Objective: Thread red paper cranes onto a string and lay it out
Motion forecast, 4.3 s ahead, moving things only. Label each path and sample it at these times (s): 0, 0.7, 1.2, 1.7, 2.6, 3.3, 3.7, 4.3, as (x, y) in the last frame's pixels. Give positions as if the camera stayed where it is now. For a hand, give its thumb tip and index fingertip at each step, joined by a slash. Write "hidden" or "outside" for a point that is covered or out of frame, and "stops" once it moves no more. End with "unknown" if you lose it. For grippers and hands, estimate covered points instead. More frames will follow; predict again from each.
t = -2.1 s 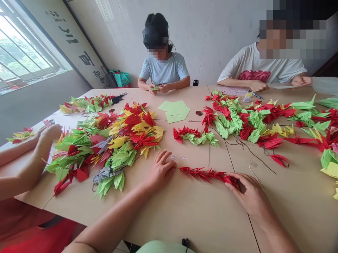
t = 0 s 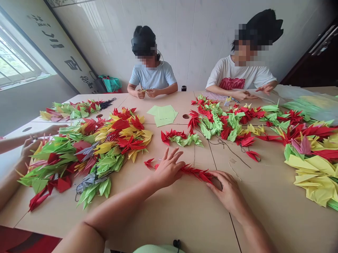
string of red paper cranes: (187, 169) (190, 172) (190, 173) (190, 172) (174, 153) (171, 137) (171, 132) (171, 130)
left hand: (182, 172)/(186, 166) (195, 180)/(199, 171) (196, 178)/(199, 174) (200, 177)/(200, 174) (185, 142)/(180, 151) (172, 139)/(173, 120) (170, 135)/(169, 118) (167, 134)/(168, 119)
right hand: (208, 180)/(207, 172) (208, 181)/(207, 173) (209, 179)/(207, 174) (208, 178)/(205, 175) (180, 140)/(178, 138) (184, 122)/(180, 124) stops

